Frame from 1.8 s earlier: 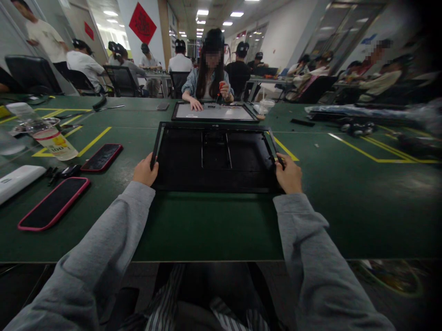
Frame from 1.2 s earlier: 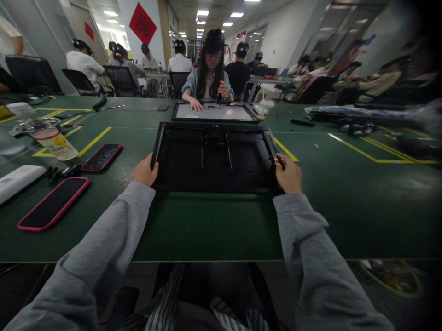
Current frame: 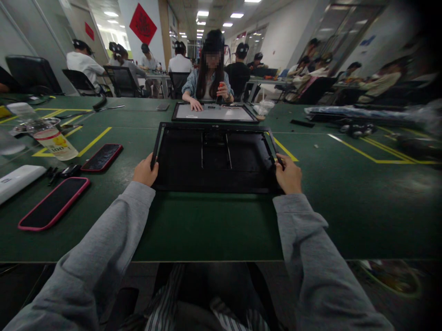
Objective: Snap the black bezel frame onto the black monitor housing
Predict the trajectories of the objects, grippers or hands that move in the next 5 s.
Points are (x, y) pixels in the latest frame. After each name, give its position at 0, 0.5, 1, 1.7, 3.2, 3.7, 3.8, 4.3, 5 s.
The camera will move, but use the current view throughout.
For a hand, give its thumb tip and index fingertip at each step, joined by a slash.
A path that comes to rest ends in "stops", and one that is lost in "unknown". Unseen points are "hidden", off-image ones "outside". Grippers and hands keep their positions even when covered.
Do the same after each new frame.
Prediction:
black bezel frame: (216, 157) (216, 157) (216, 157) (216, 157) (216, 156) (226, 133) (224, 134) (217, 154) (217, 158)
left hand: (158, 164)/(156, 154) (158, 163)/(156, 154) (157, 163)/(157, 154) (158, 164)/(157, 154) (157, 163)/(156, 153) (150, 154)/(140, 135) (150, 154)/(142, 136) (156, 161)/(154, 149) (158, 164)/(154, 154)
right hand: (278, 164)/(277, 154) (278, 164)/(277, 154) (277, 164)/(277, 154) (277, 164)/(277, 154) (278, 164)/(277, 154) (295, 158)/(305, 138) (303, 157)/(316, 137) (281, 162)/(284, 150) (279, 164)/(278, 154)

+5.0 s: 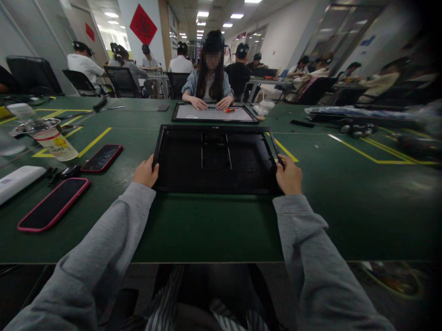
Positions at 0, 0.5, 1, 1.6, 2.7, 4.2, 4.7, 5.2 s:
black bezel frame: (217, 158) (216, 158) (217, 159) (217, 160) (217, 160) (219, 145) (218, 150) (217, 156)
left hand: (158, 165)/(154, 154) (158, 165)/(154, 155) (158, 165)/(154, 155) (158, 166)/(155, 156) (158, 166)/(155, 156) (153, 157)/(147, 141) (156, 159)/(153, 146) (157, 162)/(156, 151)
right hand: (279, 165)/(278, 155) (279, 165)/(279, 155) (278, 164)/(278, 156) (279, 165)/(278, 156) (279, 165)/(278, 156) (286, 161)/(296, 146) unknown

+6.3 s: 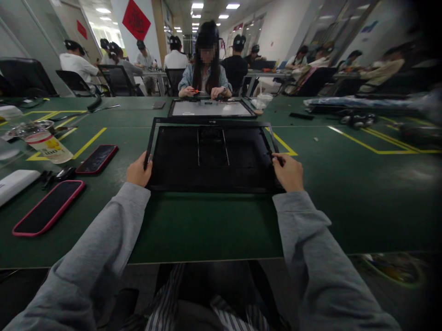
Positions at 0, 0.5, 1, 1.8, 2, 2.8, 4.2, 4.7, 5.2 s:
black bezel frame: (213, 154) (217, 139) (217, 138) (212, 152) (212, 154) (212, 156) (203, 155) (205, 155) (216, 107)
left hand: (152, 162)/(151, 152) (146, 156)/(140, 140) (147, 155)/(139, 139) (154, 160)/(150, 149) (155, 161)/(152, 151) (160, 163)/(157, 152) unknown

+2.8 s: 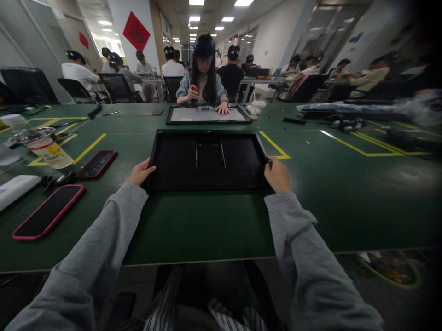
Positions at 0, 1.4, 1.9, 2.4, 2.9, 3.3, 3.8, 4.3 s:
black bezel frame: (207, 160) (200, 159) (201, 159) (209, 115) (203, 148) (203, 158) stops
black monitor housing: (209, 161) (200, 160) stops
right hand: (268, 165)/(268, 157) (258, 167)/(261, 158) (260, 169)/(261, 160) (279, 156)/(300, 136) (267, 162)/(270, 149) (262, 167)/(263, 156) stops

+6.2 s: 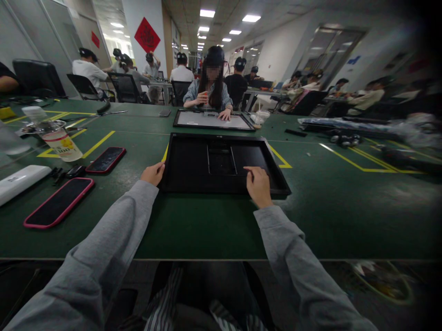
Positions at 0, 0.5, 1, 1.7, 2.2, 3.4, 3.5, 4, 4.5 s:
black bezel frame: (221, 164) (220, 164) (221, 163) (228, 164) (255, 161) (271, 153) (269, 155) (265, 157) (264, 157)
black monitor housing: (221, 165) (221, 165) (221, 165) (228, 164) (255, 162) (261, 160) stops
left hand: (164, 166)/(165, 161) (164, 166)/(165, 162) (163, 167)/(166, 162) (172, 165)/(173, 166) (205, 174)/(207, 170) (205, 176)/(207, 178) stops
right hand: (250, 174)/(244, 168) (226, 174)/(219, 167) (185, 185)/(182, 176) (193, 181)/(189, 170) (208, 177)/(205, 162) (228, 165)/(231, 162) (229, 166)/(232, 163) (226, 167)/(230, 166) (226, 168)/(228, 161)

